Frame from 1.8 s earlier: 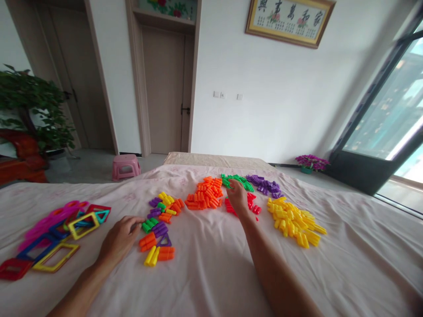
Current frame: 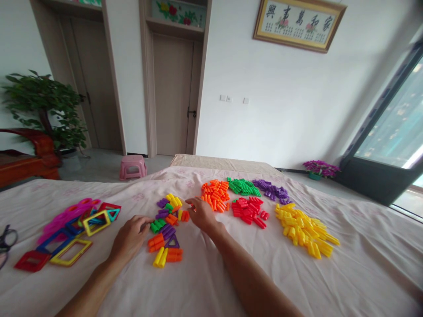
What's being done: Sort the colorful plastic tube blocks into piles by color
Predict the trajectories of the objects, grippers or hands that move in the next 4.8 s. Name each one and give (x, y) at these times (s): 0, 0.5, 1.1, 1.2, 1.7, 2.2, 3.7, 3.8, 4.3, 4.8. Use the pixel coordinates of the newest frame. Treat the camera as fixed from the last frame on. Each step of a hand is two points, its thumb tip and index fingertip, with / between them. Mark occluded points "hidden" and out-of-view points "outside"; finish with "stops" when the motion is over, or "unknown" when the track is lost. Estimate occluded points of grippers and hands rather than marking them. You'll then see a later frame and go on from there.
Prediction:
orange tube block: (185, 216) (194, 205) hidden hidden hidden hidden hidden hidden hidden hidden
yellow tube block: hidden hidden hidden hidden hidden (175, 227) (276, 203) (290, 207) hidden hidden
single yellow tube block: (180, 215) (180, 215) (180, 215) (180, 215) (181, 212) (182, 219) (186, 222) stops
yellow double tube block: (171, 197) (171, 197) (171, 197) (171, 197) (174, 198) (171, 216) stops
green tube block: (158, 225) (158, 225) (158, 225) (158, 225) (158, 225) (151, 238) stops
left hand: (147, 223)/(153, 222) (148, 223)/(153, 222) (148, 222)/(152, 219) (148, 220)/(151, 215) (178, 200)/(177, 193) (170, 205)/(173, 204) (145, 218)/(148, 216) stops
right hand: (191, 209)/(186, 202) (192, 209)/(190, 200) (188, 211)/(182, 203) (182, 217)/(178, 206) (188, 216)/(184, 200) (187, 215)/(183, 202) (272, 204)/(275, 200) (287, 206)/(290, 203) (225, 207)/(220, 207) (186, 227)/(182, 223)

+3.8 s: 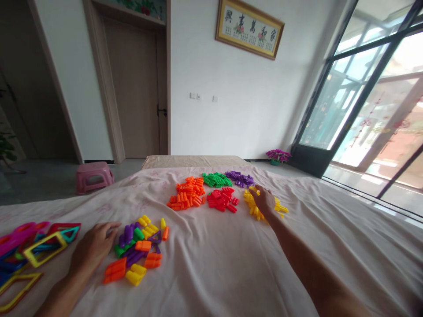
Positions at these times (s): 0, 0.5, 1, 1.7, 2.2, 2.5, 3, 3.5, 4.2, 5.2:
single yellow tube block: (163, 224) (163, 224) (162, 226) (179, 204) (249, 189) hidden hidden hidden hidden hidden
yellow tube block: (150, 231) (150, 231) (150, 231) (150, 231) (150, 231) (150, 231) (150, 231) (153, 232) (159, 225) (199, 188)
right hand: (251, 190)/(254, 187) (199, 200)/(195, 201) (163, 227)/(159, 224) (184, 206)/(177, 200) (248, 191)/(247, 183) (233, 192)/(228, 185) (162, 229)/(156, 219) (155, 241)/(151, 229) (167, 218)/(160, 218) (199, 194)/(201, 186)

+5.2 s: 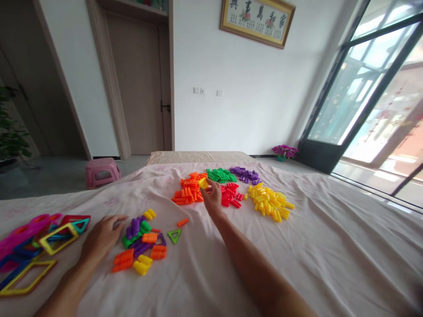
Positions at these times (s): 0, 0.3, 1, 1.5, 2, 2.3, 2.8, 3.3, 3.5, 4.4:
orange double tube block: (149, 238) (149, 238) (149, 238) (151, 236) (182, 195) hidden hidden hidden hidden hidden
single orange tube block: (183, 222) (183, 222) (183, 222) (183, 222) (183, 222) (183, 222) (173, 222) (175, 202) hidden hidden

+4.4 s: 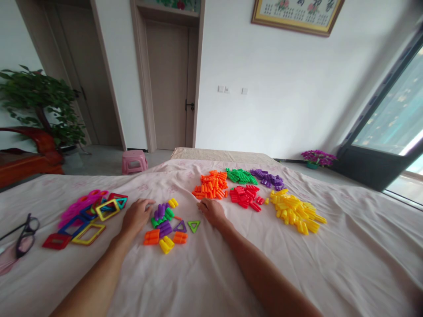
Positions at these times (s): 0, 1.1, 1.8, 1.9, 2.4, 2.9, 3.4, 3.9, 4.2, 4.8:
yellow double tube block: (173, 203) (173, 203) (173, 203) (173, 203) (173, 203) (173, 203) (177, 203) (198, 180) (191, 180) (191, 180)
left hand: (150, 206)/(153, 204) (147, 218)/(149, 209) stops
right hand: (199, 204)/(201, 210) (201, 204)/(201, 209) (201, 206)/(201, 209) (201, 206)/(201, 209) (201, 208)/(201, 210) (191, 205)/(188, 205) (176, 208)/(177, 199) (198, 194)/(196, 190) (196, 204)/(193, 203) (192, 193)/(188, 192)

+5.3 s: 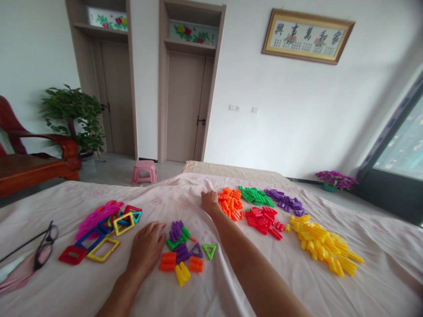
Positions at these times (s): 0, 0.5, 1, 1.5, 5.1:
yellow double tube block: (201, 204) (195, 210) (203, 214) (313, 231) hidden
green tube block: (186, 233) (186, 233) (186, 233) (186, 233) (249, 192)
right hand: (203, 200)/(203, 197) (196, 214)/(195, 207) (205, 220)/(202, 211) (311, 231)/(310, 220) (253, 194)/(250, 194)

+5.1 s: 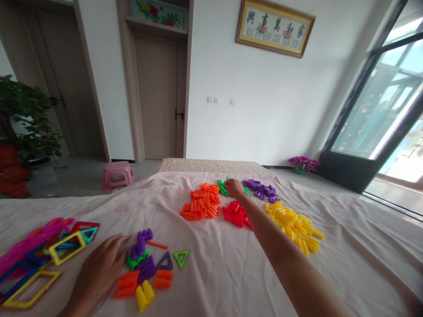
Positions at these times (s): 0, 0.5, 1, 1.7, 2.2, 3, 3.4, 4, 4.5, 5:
purple tube block: (145, 235) (145, 235) (145, 235) (145, 235) (145, 235) (145, 235) (145, 235) (185, 239) (254, 199) hidden
right hand: (229, 187)/(227, 186) (223, 193)/(222, 190) (227, 194)/(223, 192) (169, 255)/(163, 251) (137, 266)/(146, 248) unknown

